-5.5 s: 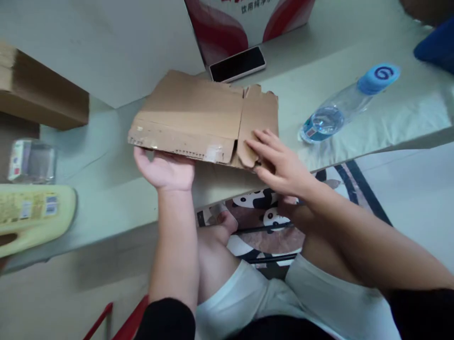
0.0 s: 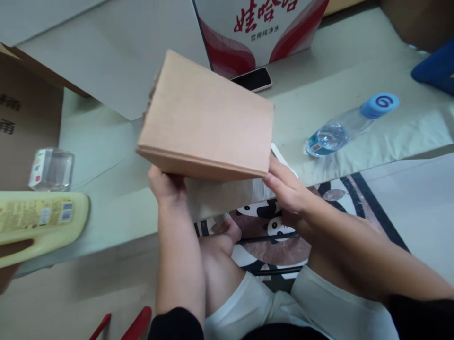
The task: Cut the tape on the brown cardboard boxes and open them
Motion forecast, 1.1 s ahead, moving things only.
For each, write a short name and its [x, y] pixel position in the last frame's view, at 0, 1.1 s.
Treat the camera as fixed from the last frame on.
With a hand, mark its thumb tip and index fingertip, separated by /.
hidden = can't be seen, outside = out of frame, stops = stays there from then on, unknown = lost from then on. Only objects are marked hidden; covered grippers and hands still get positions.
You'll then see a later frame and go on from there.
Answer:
brown cardboard box: [206, 121] [222, 163]
white utility knife: [282, 159] [274, 151]
left hand: [163, 153]/[170, 146] [185, 151]/[180, 138]
right hand: [262, 175]/[240, 156] [272, 160]/[265, 154]

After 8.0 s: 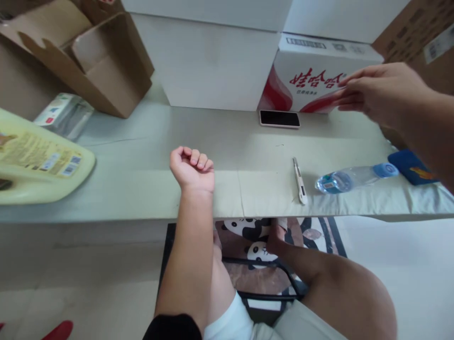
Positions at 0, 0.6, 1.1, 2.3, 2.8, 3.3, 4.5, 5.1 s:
brown cardboard box: [89, 68] [89, 68] hidden [268, 177] [245, 169] [260, 115] [248, 171] [248, 175]
left hand: [184, 146]/[186, 155] [141, 150]/[140, 159] [129, 154]/[128, 163] [237, 138]/[241, 133] [217, 147]/[227, 137] [233, 149]/[241, 154] [229, 143]/[221, 136] [236, 153]/[231, 142]
right hand: [341, 88]/[340, 88] [80, 104]/[75, 107] unknown

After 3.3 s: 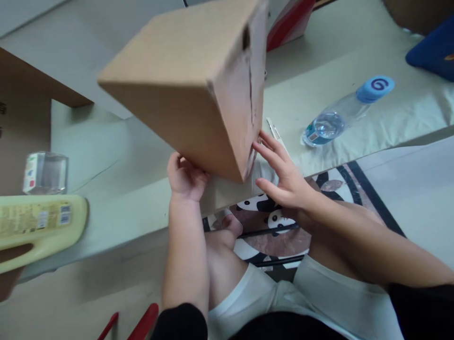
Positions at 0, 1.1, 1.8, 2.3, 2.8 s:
brown cardboard box: [199, 90] [213, 161] [222, 162] [227, 164] [228, 164]
white utility knife: [277, 138] [277, 138] [280, 144] [322, 142] hidden
left hand: [181, 146]/[197, 146] [160, 147]/[150, 142] [177, 153]/[168, 143] [175, 146]/[171, 145] [175, 143]/[174, 143]
right hand: [255, 183]/[248, 146] [264, 191]/[251, 185] [284, 163]/[280, 137] [296, 173]/[312, 150] unknown

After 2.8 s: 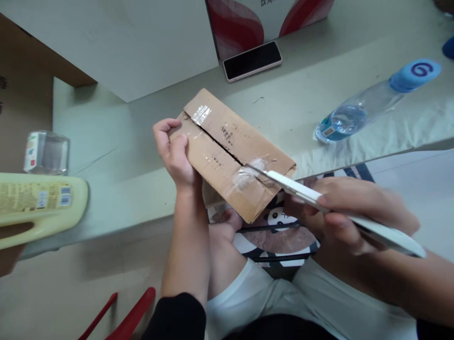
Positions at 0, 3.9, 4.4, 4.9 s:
brown cardboard box: [233, 156] [239, 137] [202, 111] [207, 141]

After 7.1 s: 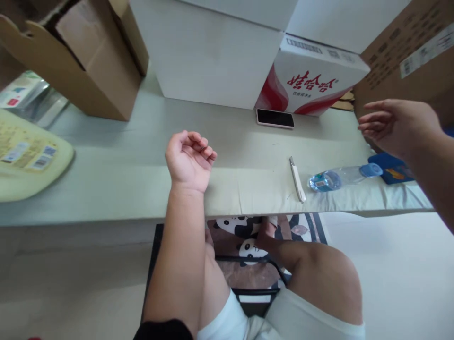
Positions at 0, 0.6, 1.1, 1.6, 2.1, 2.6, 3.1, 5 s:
brown cardboard box: [78, 64] [78, 64] [78, 64] [92, 66] [142, 111] [244, 167] [247, 160] [221, 121]
left hand: [186, 127]/[193, 141] [137, 135]/[141, 144] [132, 140]/[135, 148] [118, 137]/[127, 148] [12, 144]/[36, 144] [208, 124]/[217, 139] [232, 131]/[248, 149] [233, 171]/[239, 172]
right hand: [375, 109]/[362, 111] [97, 85]/[79, 80] [61, 76]/[53, 84] [109, 105]/[87, 93] [174, 118]/[175, 125] [301, 186]/[297, 177] unknown

